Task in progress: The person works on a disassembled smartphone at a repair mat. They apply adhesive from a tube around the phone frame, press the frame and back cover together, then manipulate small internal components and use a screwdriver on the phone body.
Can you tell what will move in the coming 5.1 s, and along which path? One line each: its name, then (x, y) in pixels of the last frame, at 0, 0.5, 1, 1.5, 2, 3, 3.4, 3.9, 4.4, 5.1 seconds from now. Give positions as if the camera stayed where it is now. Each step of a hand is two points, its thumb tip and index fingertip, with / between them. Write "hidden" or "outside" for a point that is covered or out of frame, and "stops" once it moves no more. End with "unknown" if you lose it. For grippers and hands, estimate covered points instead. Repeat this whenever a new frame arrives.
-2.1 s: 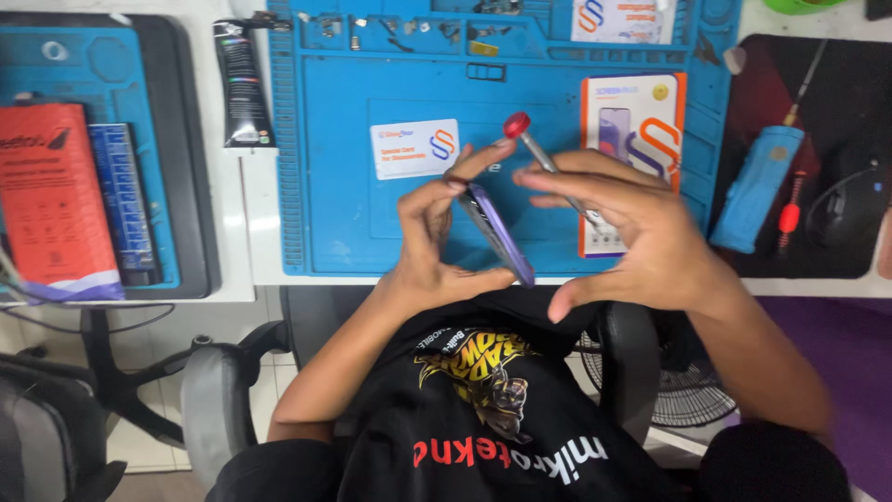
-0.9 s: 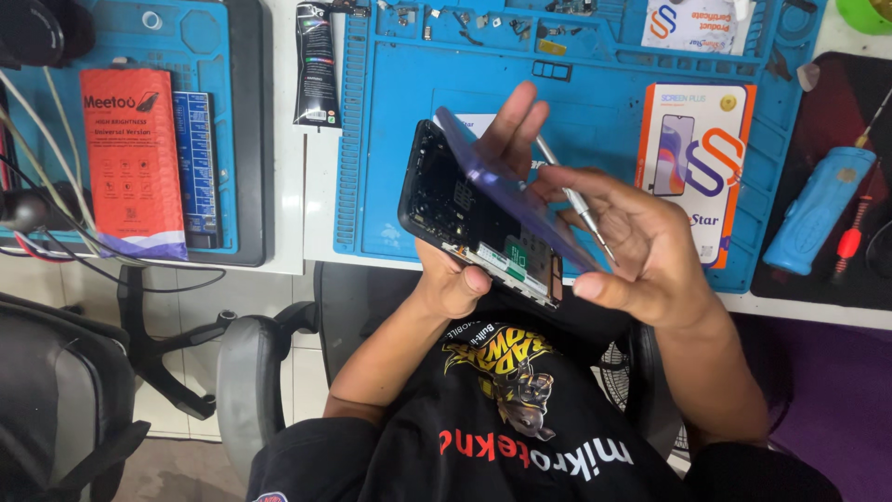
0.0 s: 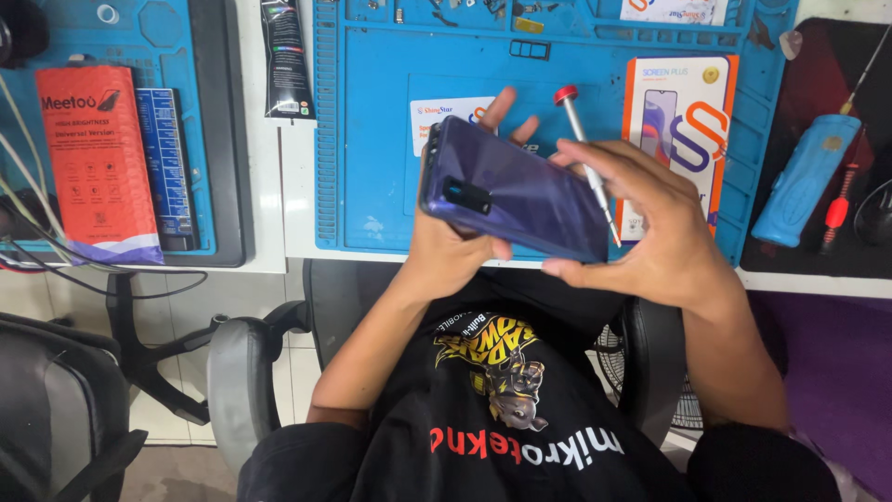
purple-blue phone back cover: (516, 192) (513, 200) (515, 198) (511, 199) (512, 206) (526, 230) (524, 230) (510, 233) (527, 229) (524, 227)
open phone body with exposed battery: (435, 156) (435, 195) (435, 195) hidden hidden (505, 192) stops
silver screwdriver with red cap: (588, 160) (564, 155) (551, 160) (551, 158) (614, 162) (568, 106) (573, 101) (568, 104) (499, 127) (508, 139)
left hand: (522, 251)/(485, 125) (470, 245)/(446, 148) (468, 240)/(440, 153) (467, 252)/(440, 153) (456, 246)/(438, 163) (458, 248)/(449, 205) (458, 249)/(444, 209) (450, 245)/(431, 207) (461, 244)/(450, 206) (460, 245)/(452, 206)
right hand: (553, 266)/(566, 143) (543, 250)/(548, 165) (541, 249)/(541, 171) (544, 265)/(540, 172) (600, 199)/(586, 151) (569, 150)/(566, 120) (548, 139)/(551, 129) (579, 144)/(602, 99) (496, 137)/(483, 78) (508, 151)/(500, 96)

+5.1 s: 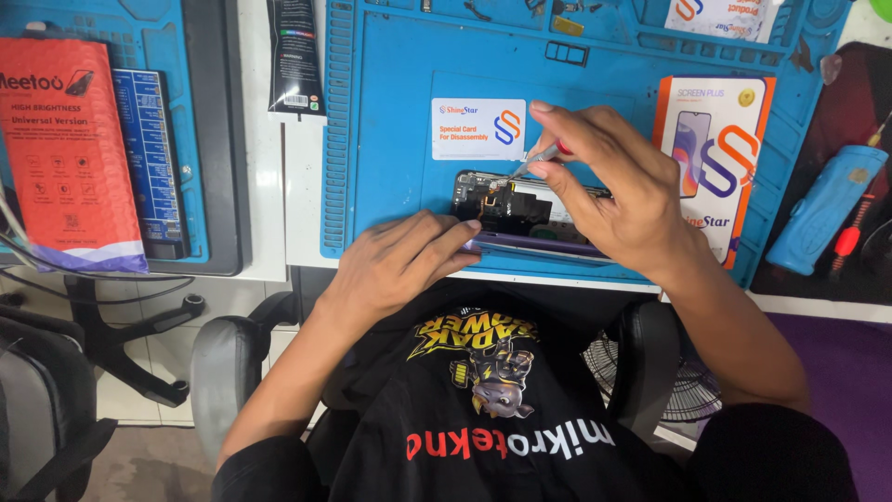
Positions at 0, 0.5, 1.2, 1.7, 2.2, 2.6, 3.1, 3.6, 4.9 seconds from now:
purple-blue phone back cover: (546, 245) (547, 246) (531, 246) (470, 232) (502, 237) (536, 244) (533, 243) stops
silver screwdriver with red cap: (539, 153) (537, 153) (527, 175) hidden hidden hidden hidden hidden hidden
right hand: (535, 164)/(539, 108) (532, 165)/(537, 106) (541, 182)/(506, 168) (503, 231)/(506, 199) (517, 204)/(520, 198) (557, 176)/(545, 164) (558, 178)/(543, 160) (566, 181)/(542, 165) (541, 185)/(544, 186)

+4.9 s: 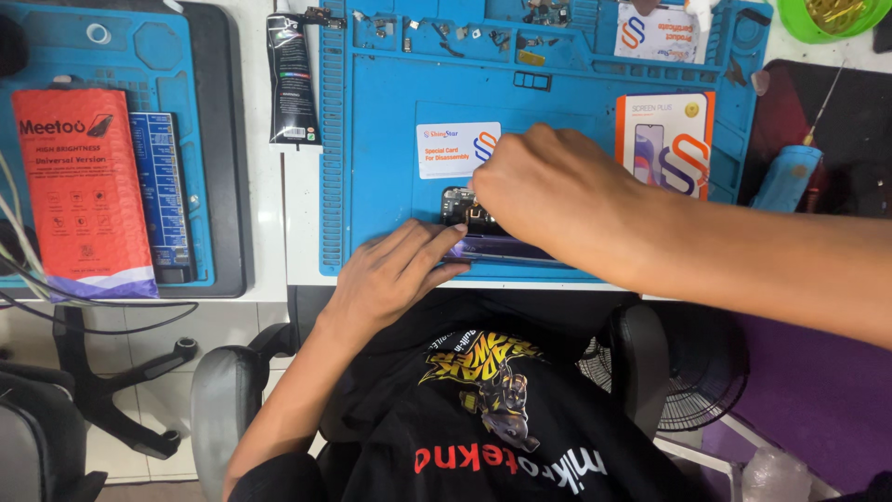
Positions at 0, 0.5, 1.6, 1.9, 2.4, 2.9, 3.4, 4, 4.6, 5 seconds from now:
silver screwdriver with red cap: hidden hidden hidden hidden hidden hidden (579, 123) (507, 28) (479, 24) (470, 28)
right hand: (521, 196)/(523, 196) (543, 197)/(537, 197) (535, 209)/(523, 194) (499, 217)/(530, 186) (554, 192)/(493, 147) (520, 191)/(491, 172) (554, 142)/(563, 128) (510, 25)/(499, 6) (469, 38)/(470, 27) (459, 62)/(459, 18)

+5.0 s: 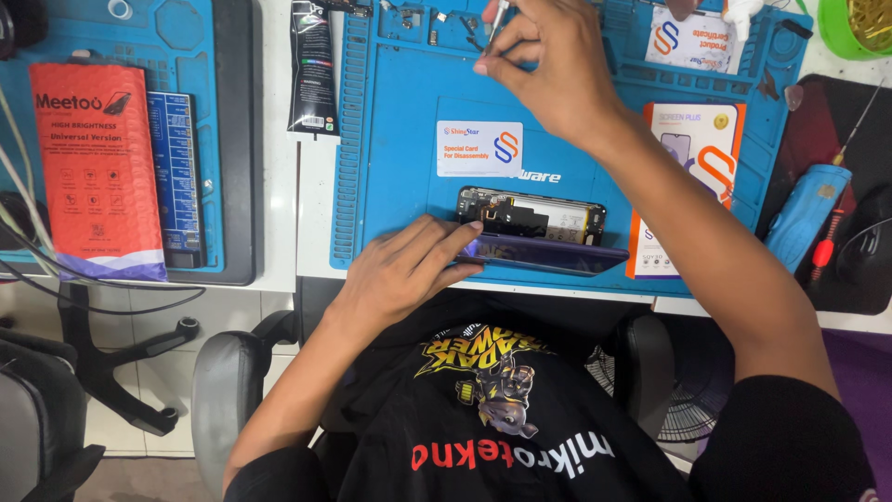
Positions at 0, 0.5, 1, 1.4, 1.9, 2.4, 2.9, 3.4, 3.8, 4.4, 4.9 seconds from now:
silver screwdriver with red cap: (498, 24) (499, 35) (575, 58) (641, 79) (577, 132) (582, 119) stops
right hand: (484, 58)/(487, 13) (483, 65)/(480, 0) outside (642, 107)/(637, 82) (579, 152)/(581, 133) (507, 205)/(508, 193) (502, 207)/(502, 198) (502, 200)/(508, 194) stops

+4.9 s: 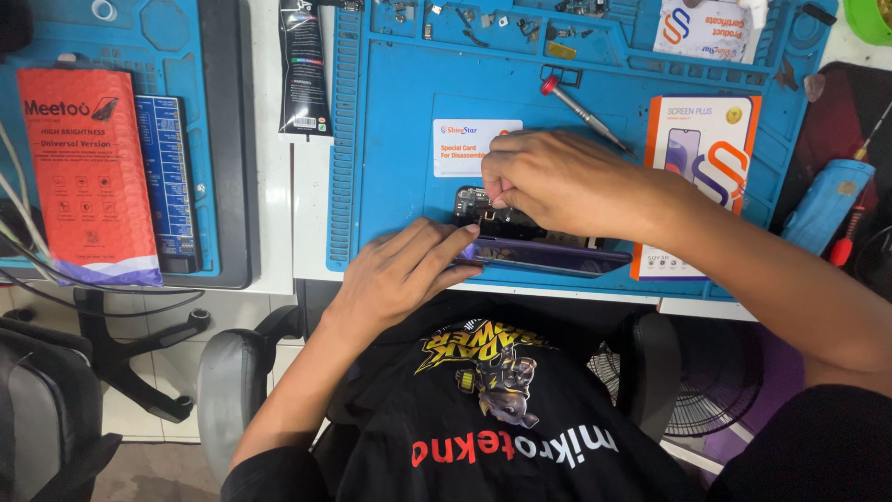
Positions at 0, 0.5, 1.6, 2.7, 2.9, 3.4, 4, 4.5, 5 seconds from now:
purple-blue phone back cover: (544, 255) (545, 255) (513, 288) (456, 120) (457, 126) (461, 127) (527, 208) (580, 272) (579, 303)
colorful Meetoo adhesive tube: hidden hidden hidden hidden hidden hidden (849, 172) (835, 367) (784, 384)
tiny metal connector bracket: (493, 199) (495, 200) (503, 125) hidden hidden (593, 187) stops
left hand: (477, 267)/(470, 224) (477, 266)/(470, 223) (414, 303)/(432, 314) (372, 128)/(371, 120) (355, 151)/(375, 120) (411, 189)/(437, 60) (423, 189)/(517, 228) (489, 265)/(544, 322) (554, 412)/(578, 286)
right hand: (499, 199)/(505, 194) (506, 197)/(512, 192) (507, 116)/(508, 106) (577, 161)/(577, 155) (569, 156)/(568, 151) unknown

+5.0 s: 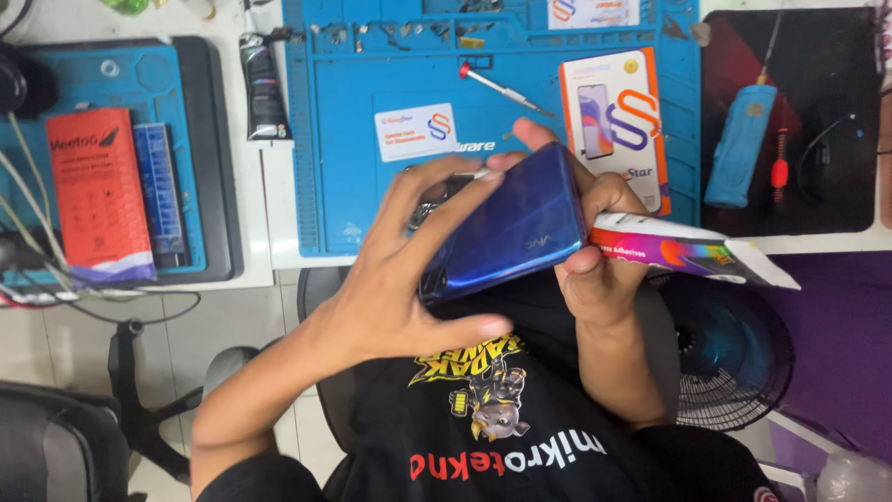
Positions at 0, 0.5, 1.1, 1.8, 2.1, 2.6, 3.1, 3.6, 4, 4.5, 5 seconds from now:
purple-blue phone back cover: (505, 227) (512, 242) (502, 240) (475, 228) (519, 159) (421, 186) (421, 186) (494, 184) (494, 176) (542, 194) (545, 196)
colorful Meetoo adhesive tube: (683, 248) (667, 245) (640, 232) (683, 107) (688, 122) (656, 143) (727, 134) (720, 141) (705, 141) (703, 254) (686, 248)
small white tube cap: hidden hidden hidden (576, 194) (590, 152) (562, 158) (484, 114) (468, 104) (450, 93) (417, 72) (417, 72)
left hand: (495, 327)/(483, 196) (543, 315)/(550, 255) (534, 308)/(535, 261) (507, 256)/(487, 185) (509, 192)/(529, 98) (558, 196)/(554, 134) (485, 78)/(469, 137) (499, 215)/(541, 158) (487, 206)/(534, 150) (576, 257)/(576, 204) (576, 249)/(555, 209)
right hand: (580, 269)/(572, 224) (579, 284)/(559, 239) (562, 273)/(549, 239) (678, 144)/(593, 149) (668, 133)/(647, 102) (610, 141)/(616, 128) (674, 133)/(687, 109) (694, 131)/(693, 116) (675, 132)/(672, 117) (628, 228)/(675, 192) (585, 240)/(669, 200)

